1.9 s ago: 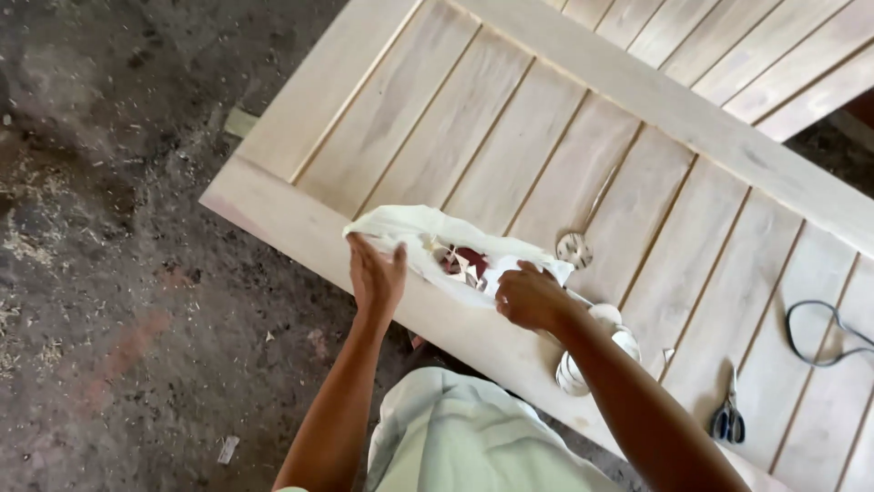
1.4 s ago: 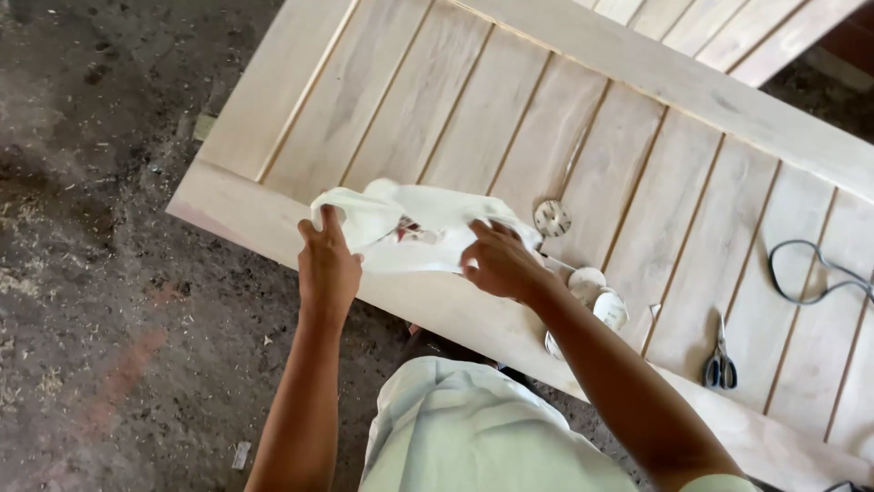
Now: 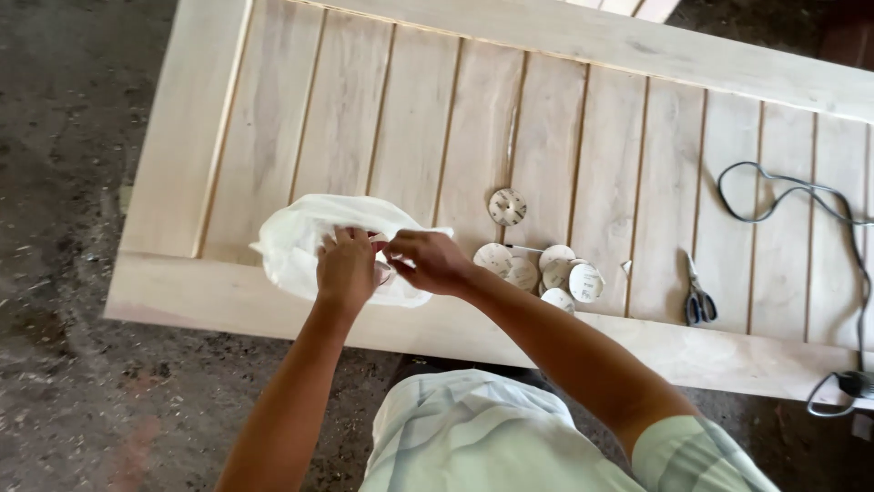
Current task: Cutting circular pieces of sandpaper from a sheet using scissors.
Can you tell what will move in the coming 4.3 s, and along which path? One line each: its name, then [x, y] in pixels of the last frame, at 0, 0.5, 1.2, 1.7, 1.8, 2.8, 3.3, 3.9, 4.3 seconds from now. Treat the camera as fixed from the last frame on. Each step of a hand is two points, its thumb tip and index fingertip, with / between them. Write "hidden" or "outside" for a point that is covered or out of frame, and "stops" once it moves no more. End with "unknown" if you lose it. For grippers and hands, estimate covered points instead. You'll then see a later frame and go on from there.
white plastic bag with scraps: [348, 249] [368, 229] stops
beige sandpaper disc: [493, 260] [493, 260] [521, 261] [556, 273] stops
small triangular sandpaper scrap: [627, 267] [627, 267] [627, 267] [596, 263] [600, 267] hidden hidden hidden [421, 228]
left hand: [374, 280]/[352, 230] [442, 306]/[434, 307] [527, 261]/[509, 242] [552, 284]/[541, 266] [592, 282]/[589, 271] unknown
right hand: [398, 277]/[386, 262] [488, 233]/[494, 197] [540, 262]/[538, 253] [614, 267]/[619, 249] [614, 265]/[615, 260] unknown

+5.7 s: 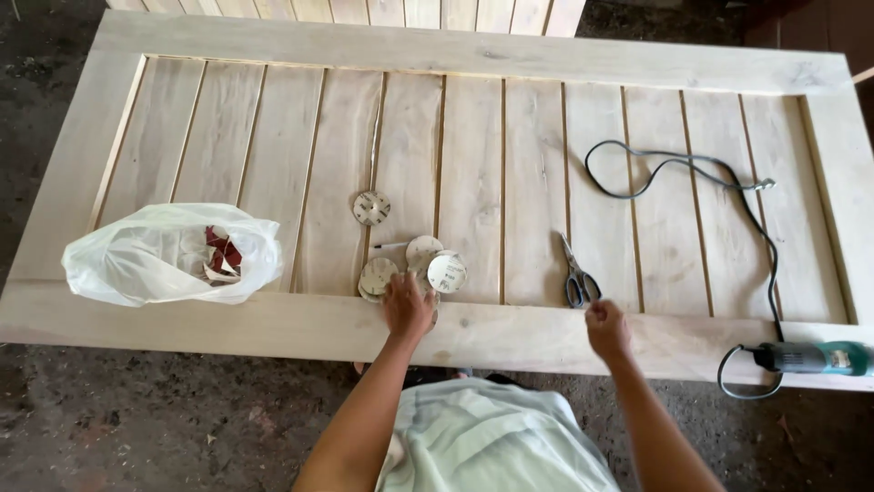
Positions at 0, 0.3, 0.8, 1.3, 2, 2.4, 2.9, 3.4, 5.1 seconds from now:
black-handled scissors: [576, 273] [587, 266] [598, 271] [754, 333] [771, 337] [790, 333] [782, 351] [786, 348] [603, 295]
white-backed red sandpaper discs: [447, 272] [453, 267] [444, 259] [517, 247] [591, 255] [625, 269] [633, 270] [636, 257] [533, 208]
left hand: [433, 289]/[413, 271] [441, 265]/[435, 257] [440, 264]/[430, 248] [470, 254]/[469, 237] [501, 247]/[501, 235] [495, 249]/[509, 225] [481, 255]/[519, 225] [479, 244]/[521, 214] [438, 220]/[453, 183]
right hand: [587, 309]/[591, 303] [578, 288]/[585, 274] [559, 283]/[565, 283] [573, 325]/[561, 302] [593, 333]/[588, 299] [605, 336]/[615, 307] [587, 329]/[580, 314] [600, 322]/[574, 322] [508, 310]/[500, 308]

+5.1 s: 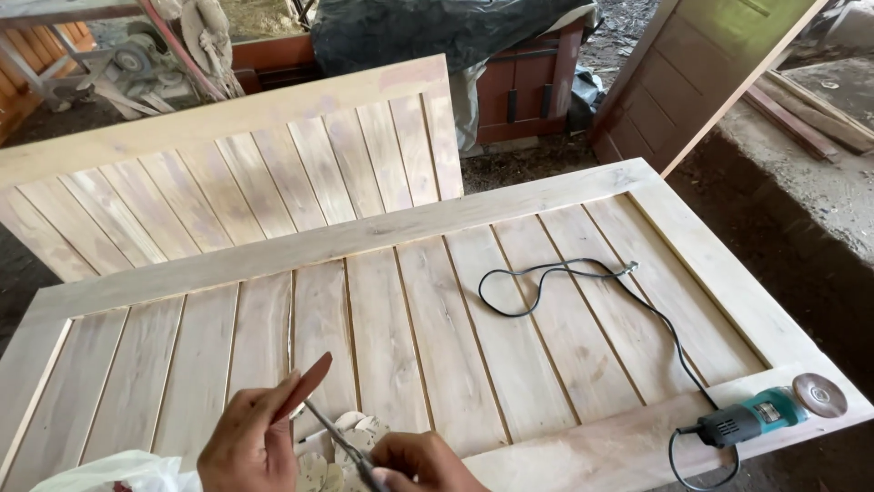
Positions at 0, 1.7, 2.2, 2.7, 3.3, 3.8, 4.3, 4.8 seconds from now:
black-handled scissors: [352, 451] hidden hidden hidden [429, 375] [431, 371] [457, 388] outside
white-backed red sandpaper discs: [303, 387] hidden hidden [318, 470] [395, 439] [391, 451] [382, 429] [322, 421]

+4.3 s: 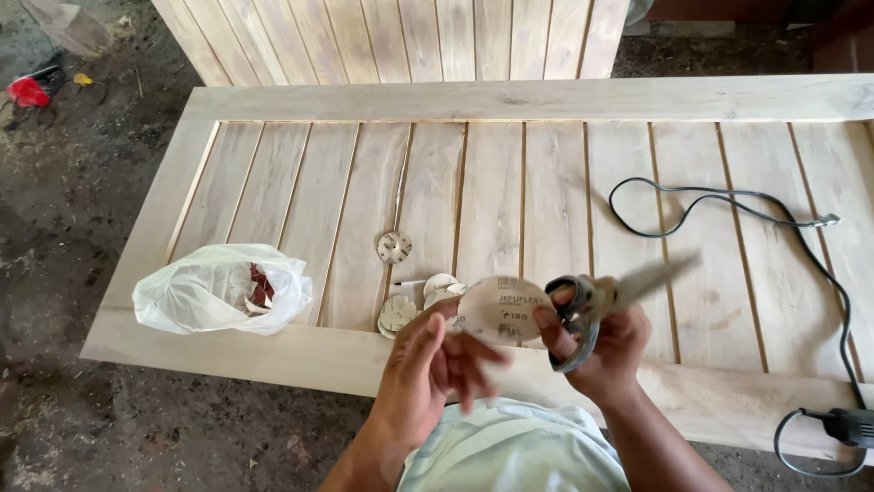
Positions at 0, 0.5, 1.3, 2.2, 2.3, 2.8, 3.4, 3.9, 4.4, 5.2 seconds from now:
black-handled scissors: [601, 298] [537, 384] [519, 372] [504, 375] [499, 372] [500, 359] [500, 366] [503, 364] [502, 359] [506, 347]
white-backed red sandpaper discs: [504, 312] [456, 287] [459, 284] [464, 289] [462, 287] [468, 277] [438, 290] [456, 287] [466, 279] [467, 274]
left hand: [438, 316]/[480, 305] [451, 305]/[445, 266] [448, 322]/[452, 296] [457, 286]/[453, 284] [455, 283]/[447, 277] [462, 287]/[447, 266] [429, 271]/[419, 238] [442, 268]/[438, 243] [449, 265]/[437, 254] [450, 275]/[453, 287]
right hand: [544, 312]/[561, 296] [556, 425]/[541, 367] [525, 405]/[510, 397] [509, 389]/[500, 421] [497, 389]/[508, 423] [500, 384]/[502, 402] [506, 394]/[502, 415] [512, 383]/[504, 414] [485, 375]/[503, 399] [531, 374]/[501, 389]

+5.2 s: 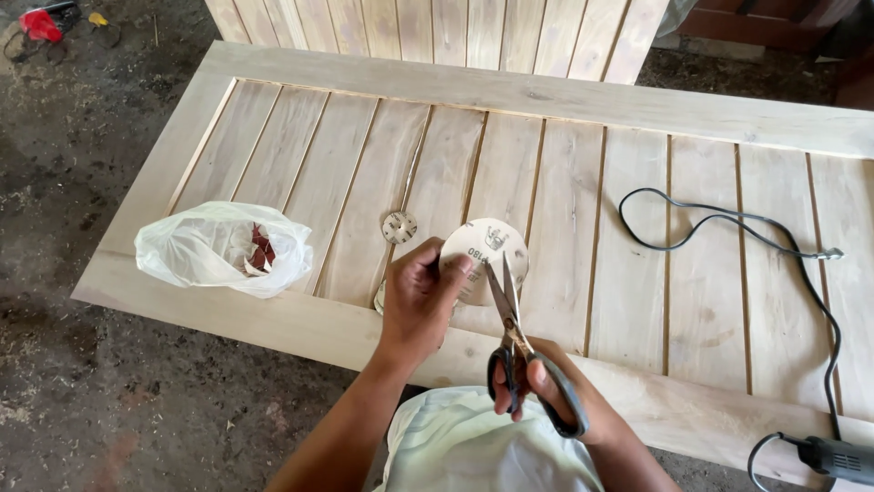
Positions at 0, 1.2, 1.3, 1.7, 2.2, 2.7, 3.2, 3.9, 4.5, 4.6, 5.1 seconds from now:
black-handled scissors: [515, 336] [515, 347] [516, 347] [515, 366] [525, 344] [521, 353] [511, 349] [514, 345] [527, 358] [527, 358] [534, 349]
white-backed red sandpaper discs: [483, 261] [496, 268] [495, 267] [464, 241] [487, 252] [491, 263] [490, 260] [495, 264] [497, 274] [496, 274] [512, 270]
left hand: [467, 260]/[468, 272] [466, 251]/[456, 283] [465, 250]/[453, 283] [452, 246]/[451, 252] [473, 258]/[481, 249] [478, 252]/[476, 259] [475, 248]/[459, 275] [475, 252]/[468, 282] [473, 251]/[459, 288] [472, 251]/[456, 289] [493, 280]/[491, 285]
right hand: [541, 365]/[503, 379] [508, 377]/[515, 394] [507, 378]/[517, 392] [526, 409]/[515, 402] [537, 375]/[507, 386] [534, 367]/[513, 400] [504, 363]/[509, 396] [505, 373]/[513, 389] [504, 377]/[535, 387] [504, 378]/[537, 389] [541, 392]/[519, 389]

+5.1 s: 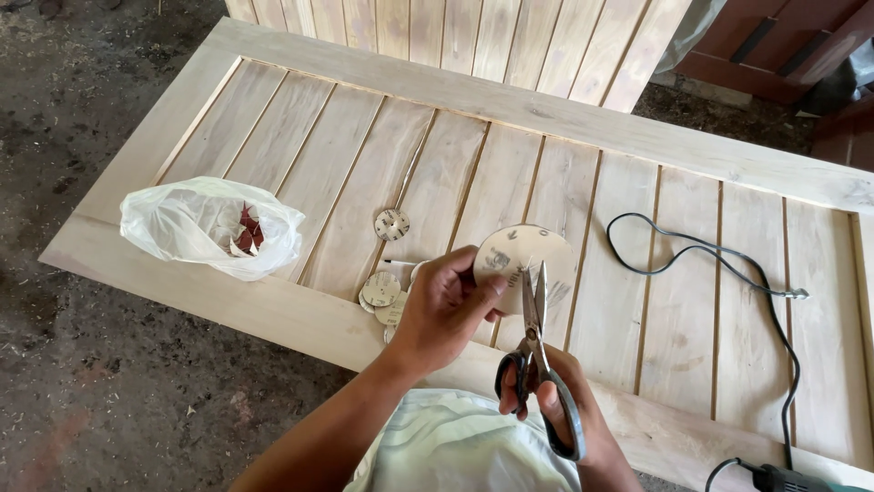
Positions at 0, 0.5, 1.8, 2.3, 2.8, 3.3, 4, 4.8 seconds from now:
black-handled scissors: [535, 348] [523, 358] [525, 359] [526, 355] [528, 360] [525, 357] [527, 396] [600, 292]
white-backed red sandpaper discs: [523, 269] [506, 271] [508, 274] [508, 273] [508, 274] [510, 272] [461, 216] [520, 315]
left hand: [503, 277]/[500, 282] [483, 246]/[464, 275] [488, 249]/[475, 278] [492, 257]/[486, 279] [483, 251]/[462, 274] [482, 251]/[461, 277] [446, 236]/[441, 252] [513, 330]/[525, 315]
right hand: [542, 389]/[513, 387] [501, 381]/[523, 392] [504, 381]/[525, 394] [508, 382]/[526, 394] [518, 390]/[526, 389] [503, 385]/[524, 393] [534, 429]/[522, 397] [555, 323]/[560, 321]

